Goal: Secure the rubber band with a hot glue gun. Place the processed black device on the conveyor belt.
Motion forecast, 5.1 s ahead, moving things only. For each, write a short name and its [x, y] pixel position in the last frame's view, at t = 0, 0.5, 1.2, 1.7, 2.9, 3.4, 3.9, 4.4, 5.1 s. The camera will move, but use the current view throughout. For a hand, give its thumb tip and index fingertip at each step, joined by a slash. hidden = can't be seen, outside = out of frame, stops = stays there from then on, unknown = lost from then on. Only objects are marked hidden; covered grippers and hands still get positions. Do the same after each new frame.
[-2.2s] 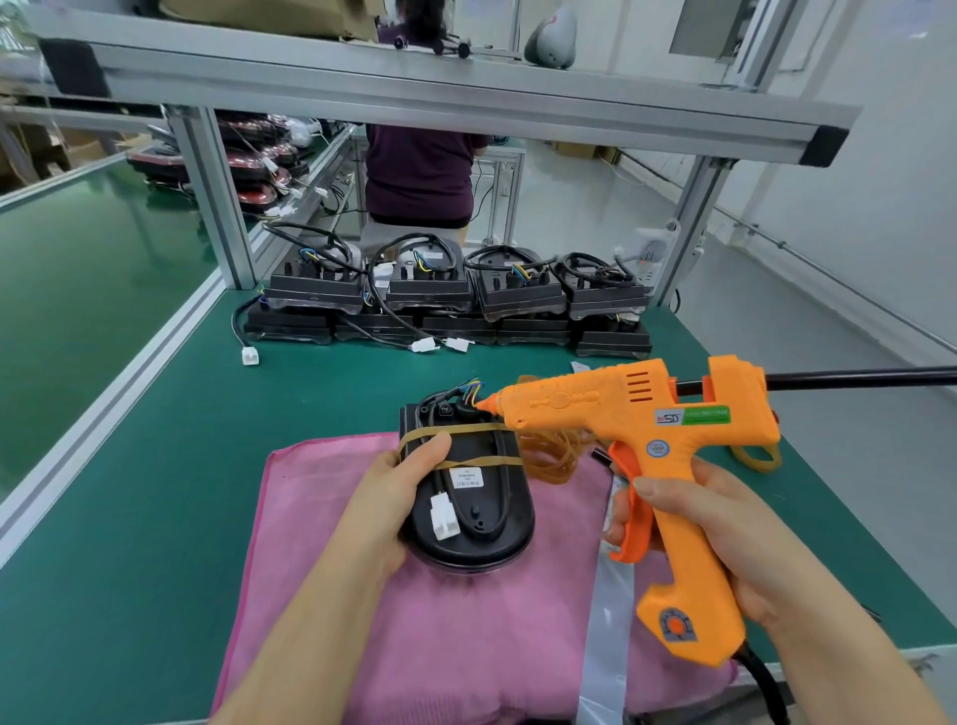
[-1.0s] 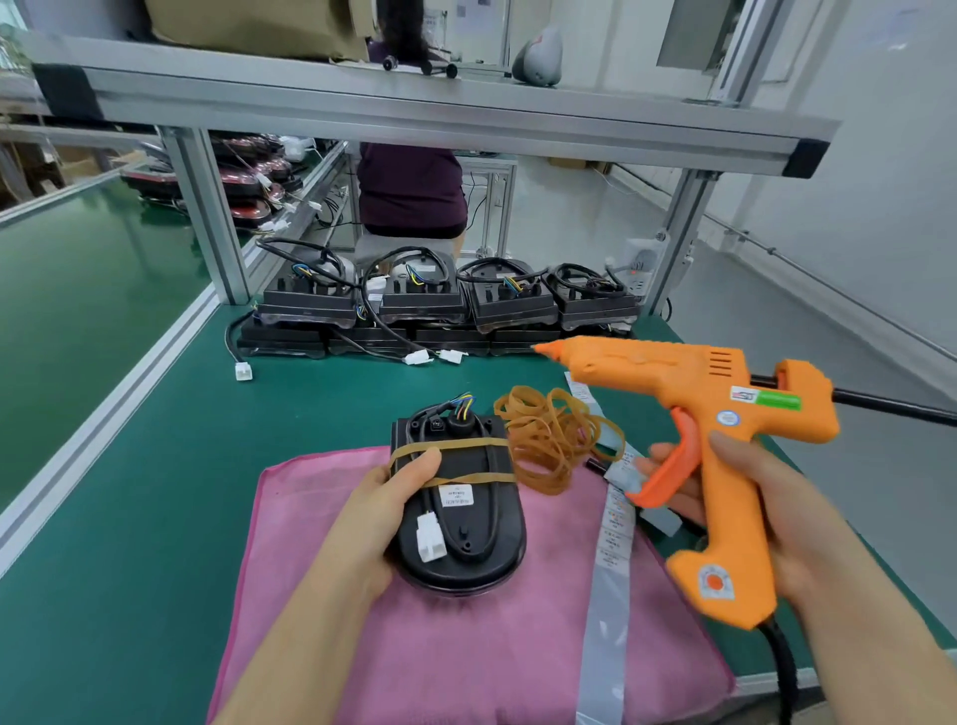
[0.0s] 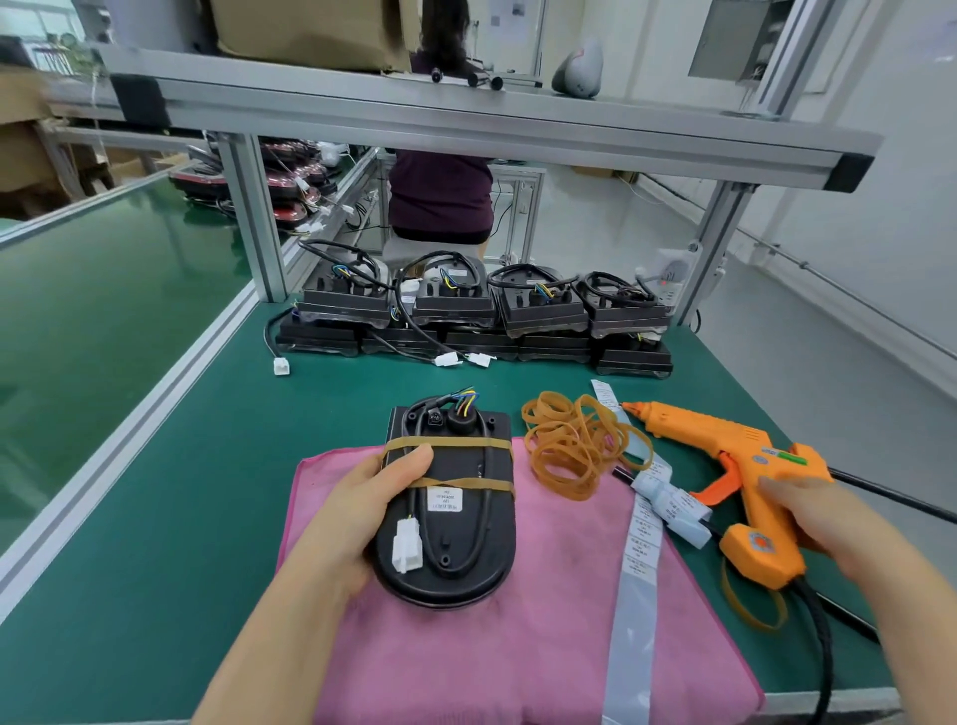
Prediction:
black device with cable: [447, 502] [421, 523] [428, 523] [294, 410] outside outside stops
black device with cable: [347, 296] [347, 296] [347, 296] [347, 296] [347, 296] [347, 296] [346, 291] [347, 285] [426, 416]
left hand: [432, 458]/[448, 458] [423, 466]/[436, 463] [359, 424]/[421, 454] [355, 450]/[346, 443] outside [84, 397]/[36, 388] [307, 291]/[286, 294] [312, 292]/[307, 297] [374, 464]/[364, 431]
right hand: [754, 475]/[765, 478] [618, 395]/[613, 411] [452, 433]/[453, 453] [383, 377]/[371, 403] outside [216, 398]/[209, 392] [384, 325]/[384, 295] [377, 314]/[380, 295] [465, 468]/[472, 440]

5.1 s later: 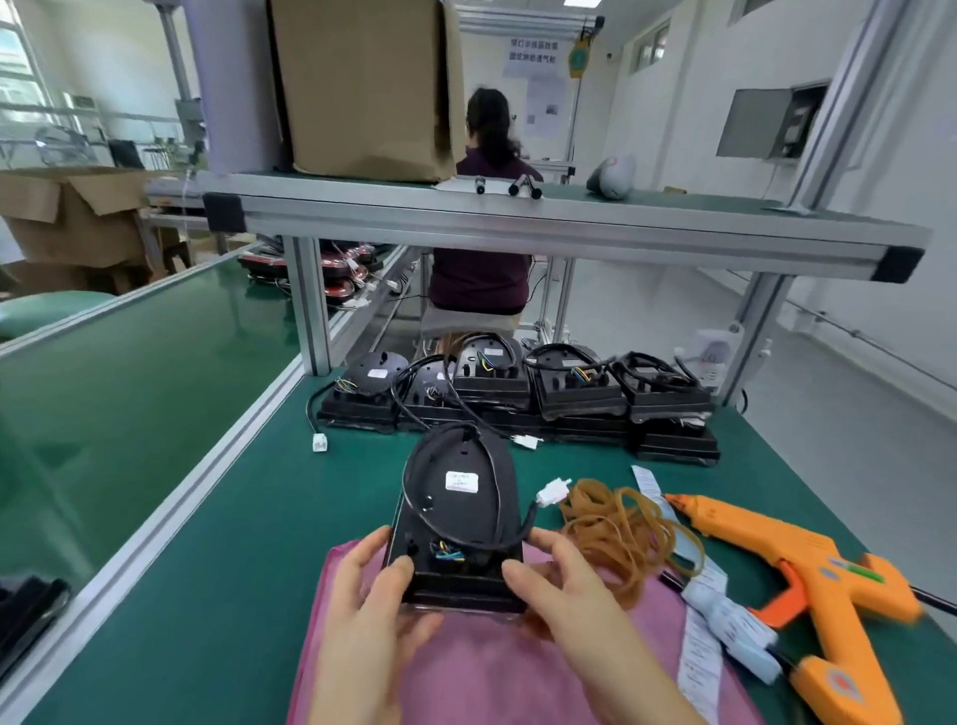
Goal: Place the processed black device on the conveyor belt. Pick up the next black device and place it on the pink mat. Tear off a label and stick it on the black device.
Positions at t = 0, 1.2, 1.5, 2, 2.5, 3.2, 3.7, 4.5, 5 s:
black device with cable: [459, 516] [493, 622] stops
strip of labels: [700, 643] [700, 643] [700, 643] [709, 699] [710, 711] [710, 707] [719, 702] [692, 578] [692, 578]
small white label: hidden hidden hidden hidden [710, 701] [712, 694] [629, 637] [505, 552] [492, 547]
left hand: [404, 562]/[396, 526] [367, 512]/[376, 550] [528, 549]/[527, 565] [695, 704]/[682, 672] [710, 693]/[701, 684] [698, 673]/[693, 691] [698, 602]/[695, 626] [501, 541]/[496, 550] [488, 537]/[479, 554]
right hand: [498, 571]/[506, 539] [579, 673]/[582, 656] outside outside [712, 701]/outside [708, 701]/[723, 721] [729, 673]/[741, 706] [507, 540]/[514, 559] [490, 540]/[498, 546]

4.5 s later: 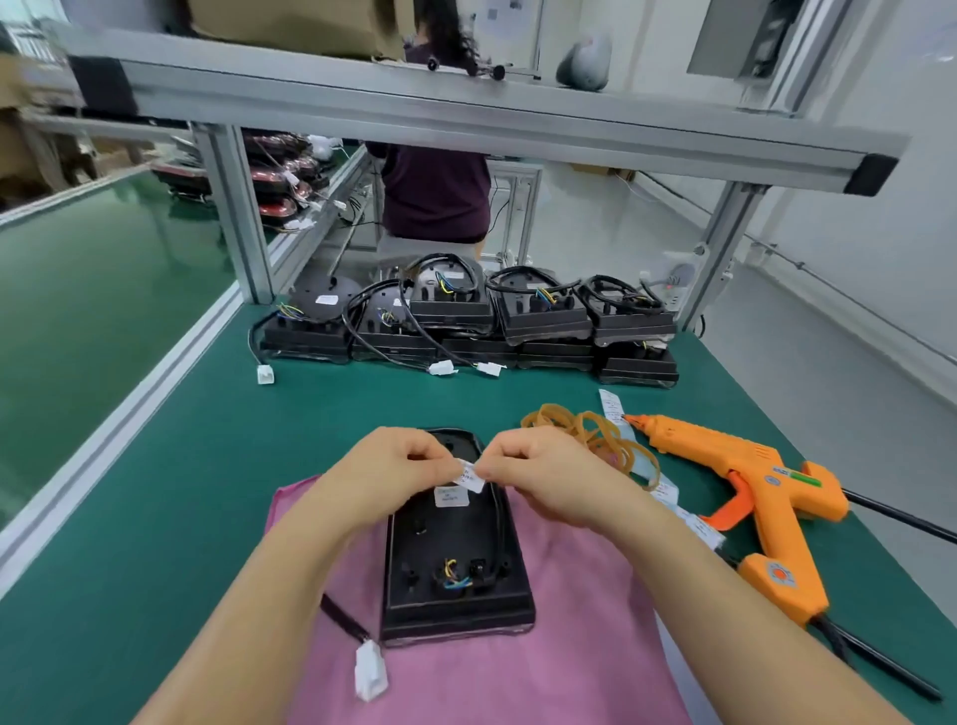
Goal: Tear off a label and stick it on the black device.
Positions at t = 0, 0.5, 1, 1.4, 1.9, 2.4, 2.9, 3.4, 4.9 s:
black device with cable: [455, 546] [455, 546] [455, 546] [455, 546] [455, 546] [455, 546] [455, 546] [455, 546] [488, 510]
small white label: [470, 477] [456, 473] [455, 483] [458, 494] [460, 497] [458, 497] [455, 497] [456, 497] [492, 469]
left hand: [465, 466]/[460, 475] [451, 463]/[442, 480] [448, 474]/[431, 496] [450, 473]/[435, 488] [453, 465]/[436, 477] [453, 467]/[436, 477] [453, 469]/[421, 463] [450, 473]/[434, 464] [405, 365]/[409, 347]
right hand: [471, 465]/[478, 484] [453, 466]/[462, 471] [452, 476]/[463, 486] [455, 479]/[478, 490] [461, 477]/[478, 487] [455, 477]/[475, 484] [461, 477]/[476, 476] [510, 479]/[507, 485] [517, 459]/[499, 441]

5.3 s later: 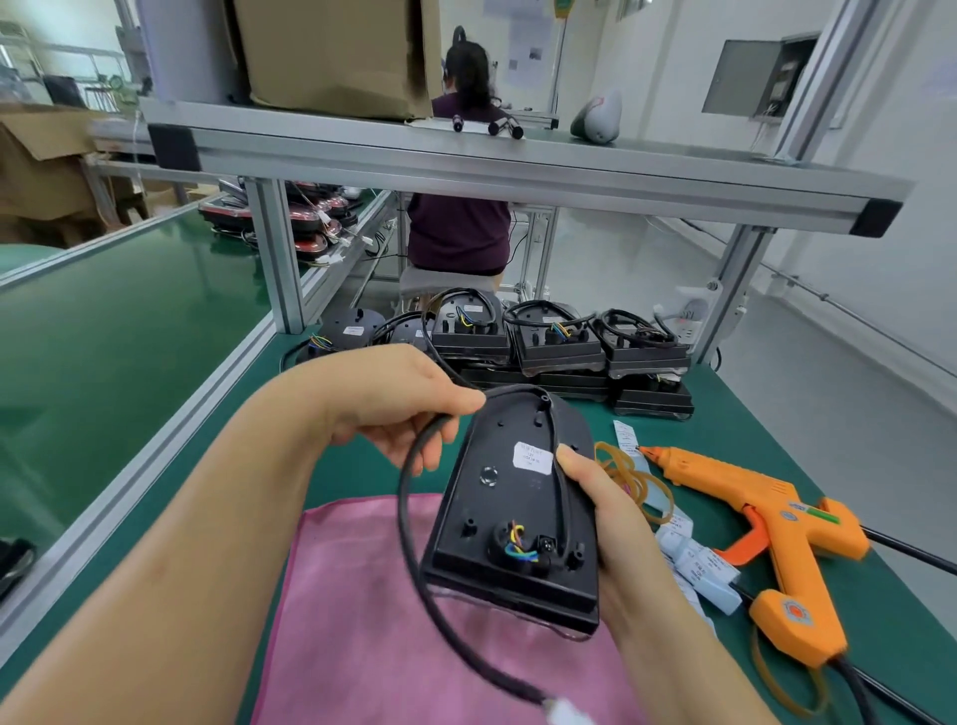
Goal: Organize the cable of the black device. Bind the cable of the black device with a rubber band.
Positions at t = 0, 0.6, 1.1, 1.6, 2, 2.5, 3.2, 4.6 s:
black device with cable: [516, 501] [518, 505] [502, 516] [441, 452] [464, 469] [518, 523] [504, 594] [537, 610]
small white label: [532, 457] [525, 456] [512, 469] [430, 412] [450, 427] [519, 489] [498, 563] [522, 602]
left hand: [485, 395]/[453, 434] [486, 429]/[476, 486] [485, 489]/[491, 473] [413, 439]/[427, 431] [431, 464]/[437, 439] [512, 534]/[472, 463] [546, 491]/[520, 442] [560, 480]/[562, 475]
right hand: [550, 459]/[521, 458] [542, 451]/[511, 454] [528, 460]/[512, 457] [625, 558]/[626, 600] [566, 547]/[543, 550] [556, 511]/[563, 497] [528, 590]/[520, 559] [573, 609]/[558, 510]

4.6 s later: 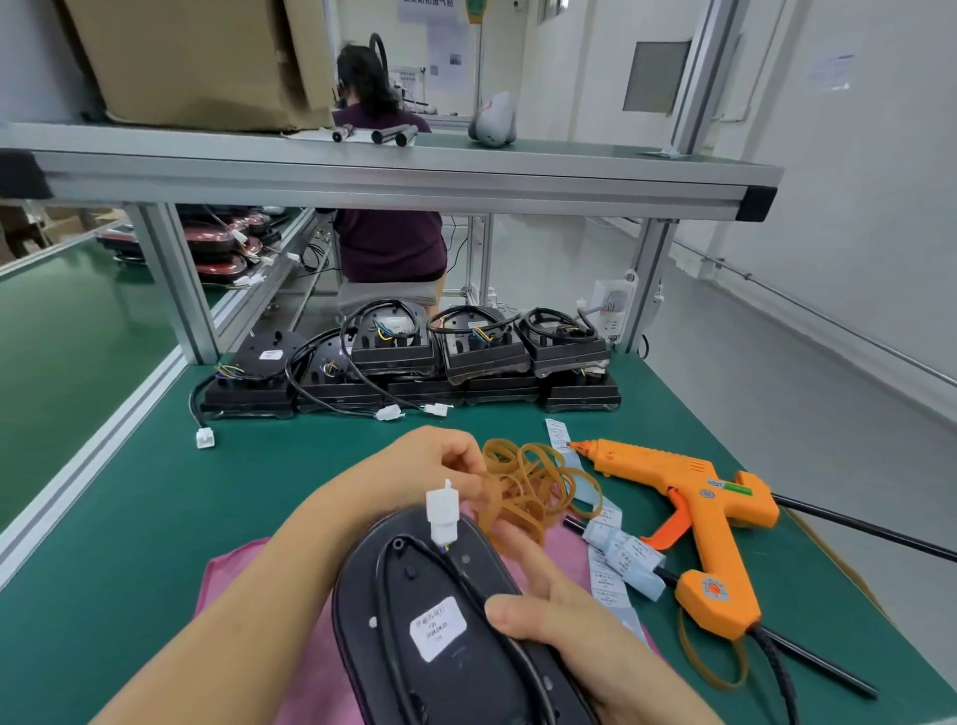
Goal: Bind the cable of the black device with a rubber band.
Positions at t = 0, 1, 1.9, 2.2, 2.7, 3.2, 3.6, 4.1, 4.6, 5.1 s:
black device with cable: [449, 635] [423, 663] [444, 656] [449, 639] [448, 589] [468, 567] [454, 547] [432, 586] [421, 598] [447, 606]
small white label: [437, 628] [417, 670] [418, 628] [431, 613] [431, 549] [456, 522] [442, 510] [417, 539] [408, 552] [441, 561]
tan rubber band: [489, 505] [460, 537] [464, 520] [431, 529] [423, 497] [443, 515] [440, 504] [444, 512] [444, 550] [462, 569]
left hand: [480, 491]/[480, 486] [451, 520]/[468, 515] [479, 503]/[422, 516] [425, 513]/[366, 524] [375, 500]/[328, 529] [382, 553]/[376, 578] [407, 550]/[374, 477] [432, 554]/[397, 473] [421, 580]/[390, 488] [461, 588]/[420, 487]
right hand: [480, 630]/[478, 523] [466, 659]/[429, 604] [454, 619]/[439, 587] [475, 616]/[451, 576] [475, 560]/[458, 513] [496, 516]/[490, 490] [482, 503]/[487, 473] [494, 500]/[480, 491] [515, 577]/[518, 577] [468, 517]/[473, 501]

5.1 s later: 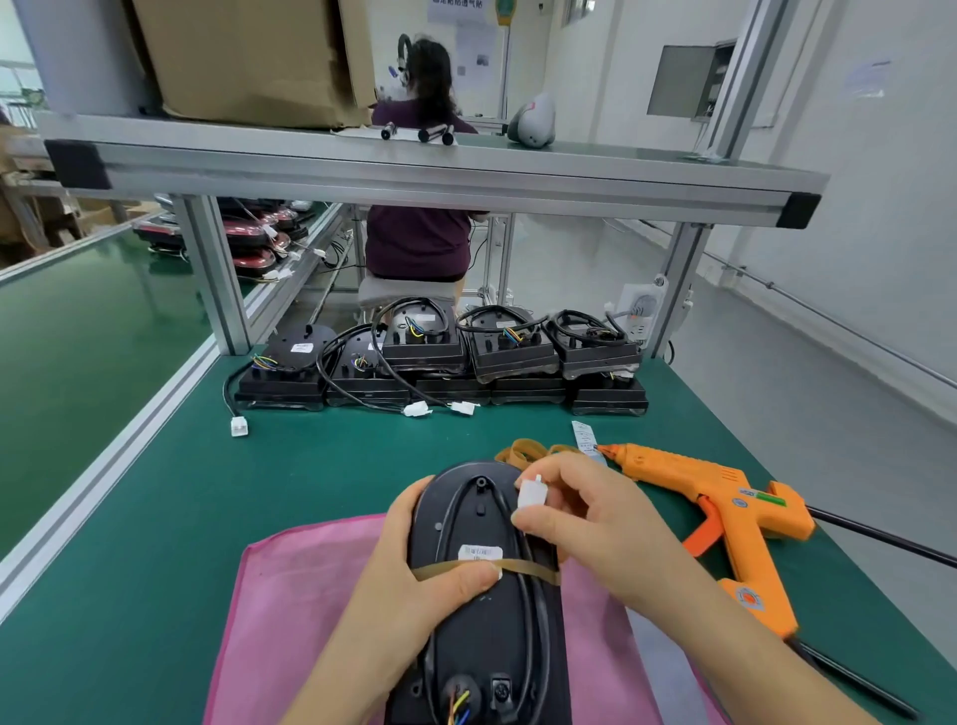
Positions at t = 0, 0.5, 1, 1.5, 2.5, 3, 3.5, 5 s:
black device with cable: [486, 601] [468, 593] [460, 579] [506, 519] [526, 623] [523, 633] [490, 642] [509, 613]
small white label: [480, 556] [449, 547] [455, 536] [533, 485] [550, 673] [548, 680] [512, 670] [518, 632]
tan rubber band: [501, 565] [486, 550] [480, 549] [524, 485] [534, 671] [533, 677] [495, 674] [506, 626]
tan rubber band: hidden hidden hidden hidden hidden [518, 502] [492, 480] [486, 513]
left hand: [501, 584]/[458, 483] [478, 595]/[449, 490] [468, 575]/[432, 464] [454, 542]/[450, 530] [501, 489]/[502, 496] [517, 504]/[501, 499] [484, 486]/[469, 480] [415, 527]/[411, 532]
right hand: [507, 514]/[513, 498] [562, 438]/[541, 446] [477, 596]/[471, 544] [528, 523]/[516, 492] [538, 602]/[514, 560] [534, 599]/[502, 567] [492, 589]/[483, 506] [529, 540]/[510, 516]

